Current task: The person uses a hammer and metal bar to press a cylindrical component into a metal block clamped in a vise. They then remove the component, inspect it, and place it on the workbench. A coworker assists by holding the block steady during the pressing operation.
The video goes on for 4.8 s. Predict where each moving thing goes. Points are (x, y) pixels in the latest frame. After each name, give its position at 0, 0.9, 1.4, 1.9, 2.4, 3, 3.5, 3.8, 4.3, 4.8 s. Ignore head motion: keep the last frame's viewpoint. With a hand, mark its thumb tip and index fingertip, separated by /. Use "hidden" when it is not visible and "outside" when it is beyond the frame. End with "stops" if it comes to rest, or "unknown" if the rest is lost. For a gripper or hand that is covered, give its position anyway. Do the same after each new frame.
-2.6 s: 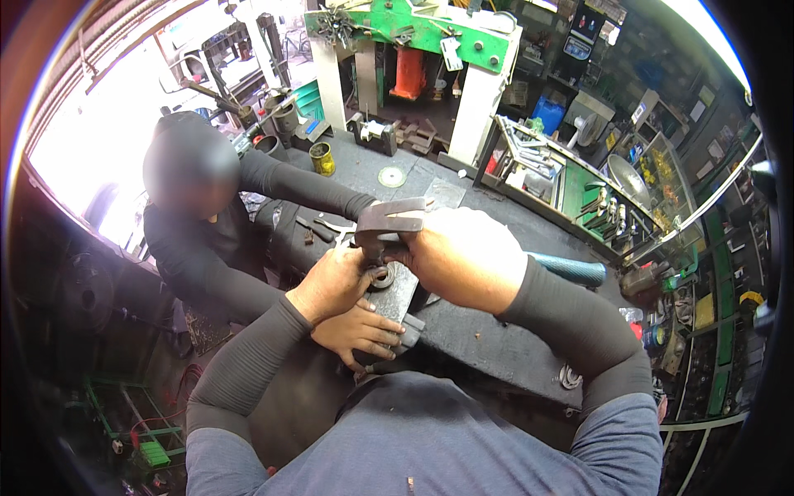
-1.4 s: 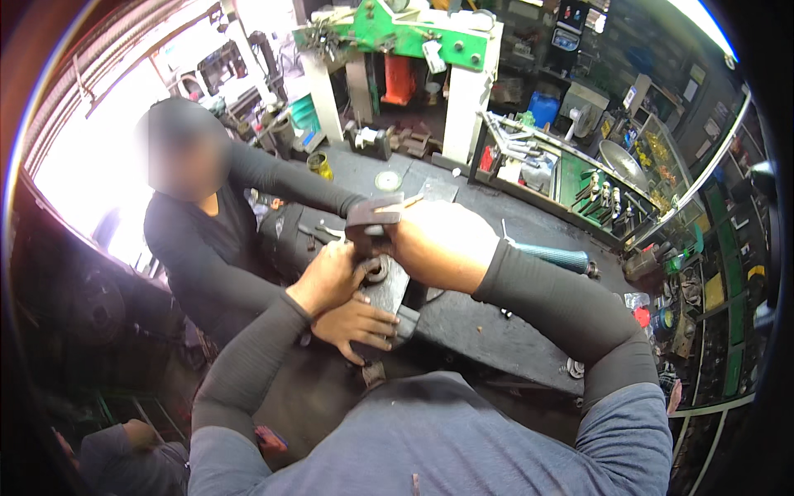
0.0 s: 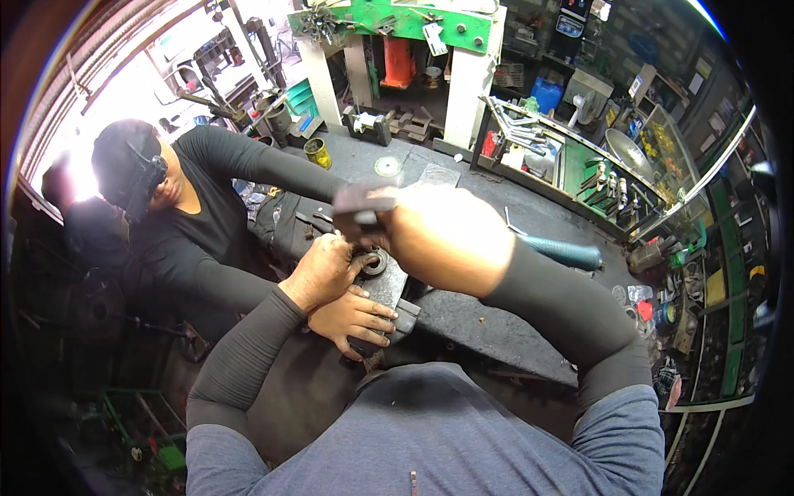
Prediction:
claw hammer with blue grip: (490, 238) (529, 281) (512, 338) (515, 337) (509, 334) stops
long steel bolt punch: hidden (364, 248) (356, 242) (348, 238) (340, 246) (429, 291) (426, 291) (451, 309) (435, 341) (437, 337)
small steel collar ring: (372, 262) (372, 262) (372, 262) (365, 254) (368, 256) (499, 296) (621, 342) (637, 299) (600, 285) (600, 285)
left hand: (370, 262)/(371, 246) (369, 264)/(367, 249) (367, 260)/(359, 242) (365, 252)/(360, 248) (367, 255)/(366, 250) (432, 306)/(429, 287) (431, 294)/(425, 282) (460, 315)/(449, 303) (445, 344)/(432, 331) (454, 348)/(439, 320)
right hand: (387, 238)/(386, 211) (509, 288)/(511, 276) (503, 333)/(503, 311) (487, 330)/(487, 307) (389, 287)/(402, 258) (487, 295)/(497, 285) (615, 336)/(613, 340) (628, 303)/(631, 297) (611, 283)/(617, 275) (446, 346)/(430, 307)

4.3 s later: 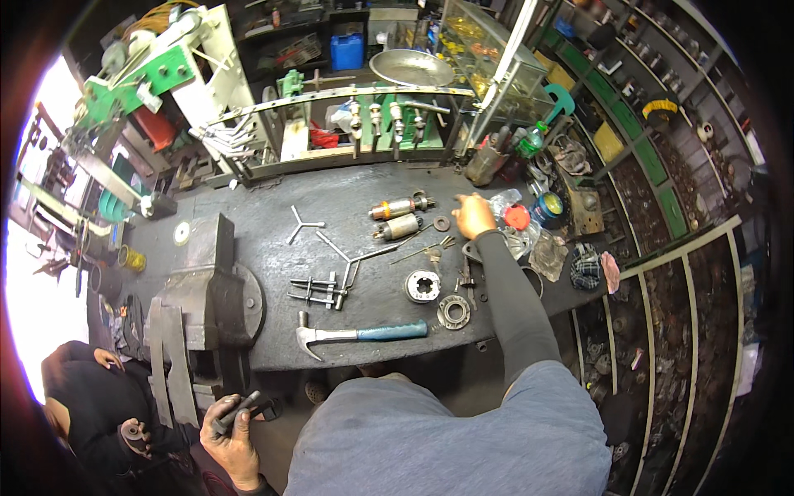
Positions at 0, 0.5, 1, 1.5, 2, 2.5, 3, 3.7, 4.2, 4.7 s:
long steel bolt punch: (237, 412) (229, 412) (223, 408) (186, 457) (210, 448) (234, 438) (259, 427) hidden hidden hidden
toothed gear housing: (134, 434) (134, 434) (183, 456) (177, 452) (202, 391) (344, 333) (386, 296) (356, 281) (377, 264) (380, 274)
stepped cylindrical steel shaft: hidden (162, 479) (189, 472) (183, 472) (180, 441) (234, 392) (243, 395) (252, 425) (249, 438) (253, 431)
left hand: (247, 410)/(231, 403) (239, 421)/(210, 405) (205, 458)/(165, 451) (201, 454)/(168, 456) (208, 433)/(167, 414) (249, 399)/(236, 372) (253, 400)/(241, 379) (265, 426)/(254, 409) (260, 439)/(250, 421) (266, 436)/(257, 417)
right hand: (451, 214)/(455, 201) (251, 410)/(213, 387) (232, 411)/(223, 407) (199, 473)/(164, 446) (209, 378)/(193, 390) (368, 319)/(322, 330) (404, 281)/(383, 289) (354, 295)/(361, 265) (386, 258)/(382, 259) (370, 288)/(381, 261)

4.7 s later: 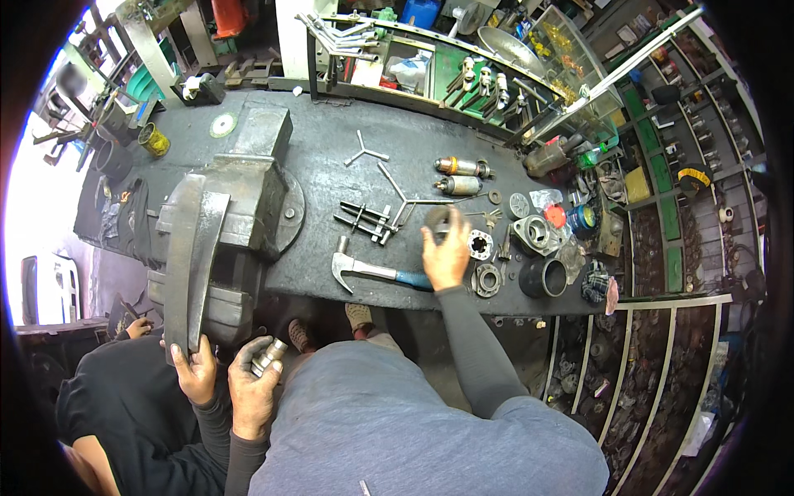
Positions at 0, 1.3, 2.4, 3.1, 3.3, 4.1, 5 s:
toothed gear housing: (440, 223) (427, 222) (382, 214) (138, 253) (129, 275) (144, 319) hidden
stepped cylindrical steel shaft: (268, 356) (264, 365) (260, 369) (235, 416) (230, 416) (213, 405) (354, 351)
left hand: (279, 364)/(271, 340) (274, 369)/(267, 349) (268, 376)/(264, 351) (235, 412)/(233, 405) (231, 413)/(228, 406) (214, 406)/(212, 397) (359, 349)/(374, 311)
right hand: (424, 234)/(443, 212) (421, 226)/(441, 204) (396, 202)/(377, 206) (131, 229)/(136, 251) (126, 258)/(131, 274) (139, 325)/(150, 310) (389, 380)/(392, 348)

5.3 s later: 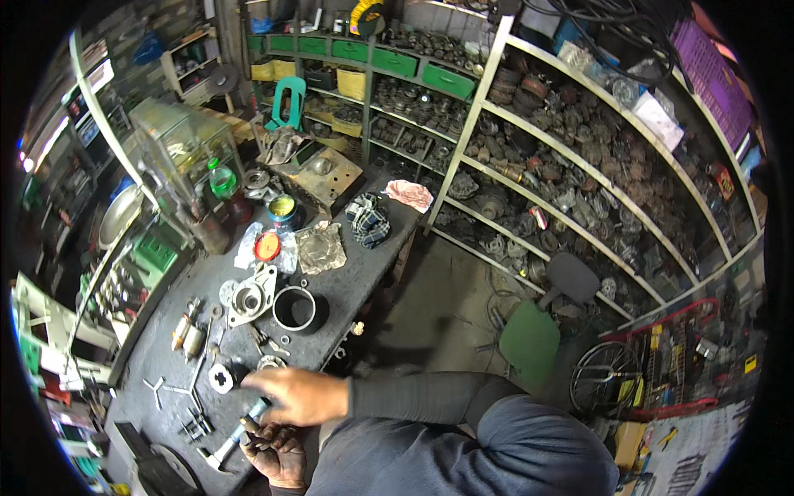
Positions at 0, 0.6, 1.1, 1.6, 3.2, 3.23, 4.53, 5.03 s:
stepped cylindrical steel shaft: (257, 439) (269, 374) (340, 344) (356, 358) outside outside outside outside
dark plaid rag: (367, 219) (352, 218) (328, 243) stops
left hand: (241, 436)/(241, 414) (258, 380)/(259, 354) (335, 352)/(326, 328) (348, 367)/(342, 345) outside outside outside outside
right hand: (268, 410)/(252, 369) (355, 244)/(351, 232) (378, 215)/(379, 211) (376, 199)/(374, 198) (241, 383)/(237, 389) (226, 399)/(225, 404) outside outside

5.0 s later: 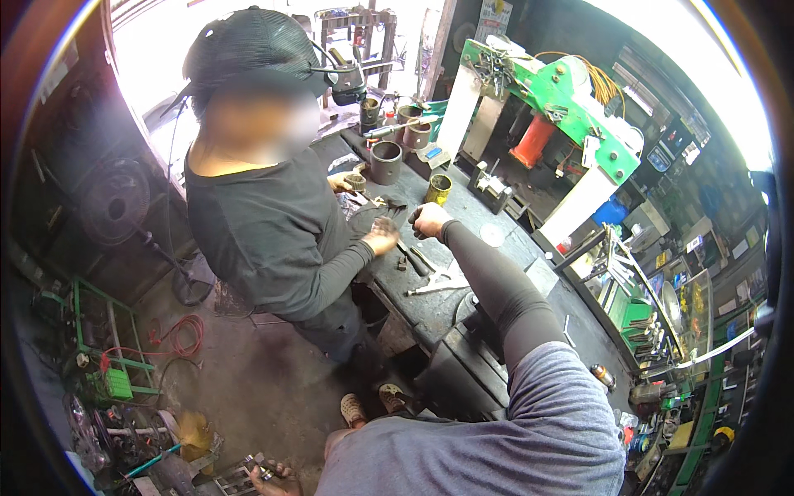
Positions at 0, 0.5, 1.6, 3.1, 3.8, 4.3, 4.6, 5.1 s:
long steel bolt punch: hidden (297, 415) (566, 435) (569, 433) (566, 432) (556, 403) (561, 398) (562, 411)
stepped cylindrical steel shaft: (259, 469) (279, 416) (534, 433) (551, 423) (551, 425) (539, 410) (517, 402) (516, 404)
left hand: (252, 466)/(256, 457) (275, 420)/(282, 406) (534, 443)/(541, 421) (543, 436)/(550, 405) (542, 439)/(551, 408) (546, 419)/(544, 397) (524, 412)/(515, 376) (520, 420)/(521, 376)
right hand: (414, 226)/(408, 224) (414, 226)/(409, 212) (557, 438)/(561, 414) (555, 434)/(559, 419) (569, 430)/(550, 422) (555, 399)/(537, 404) (556, 397)/(563, 391) (535, 415)/(545, 380)

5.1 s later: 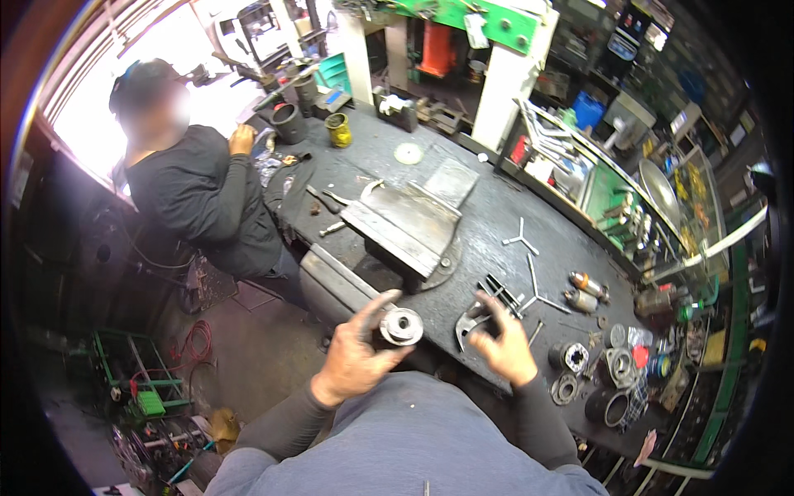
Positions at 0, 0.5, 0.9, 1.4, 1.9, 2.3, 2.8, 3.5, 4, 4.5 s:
stepped cylindrical steel shaft: (399, 327) (432, 300) (461, 318) (420, 295) (410, 232) (430, 240) (437, 239) (406, 230) (392, 229) (416, 242)
left hand: (412, 348)/(397, 292) (365, 276)/(369, 230) (351, 245)/(356, 224) (299, 269)/(291, 247) (288, 282)/(277, 265) (324, 277)/(321, 261) (331, 296)/(332, 277) (323, 289)/(323, 268) (326, 281)/(330, 264) (328, 284)/(326, 266)
right hand: (465, 342)/(475, 297) (415, 309)/(424, 284) (441, 321)/(455, 302) (402, 311)/(413, 283) (394, 242)/(403, 225) (411, 252)/(424, 236) (419, 252)/(432, 233) (396, 240)/(412, 221) (383, 239)/(399, 222) (398, 251)/(413, 233)

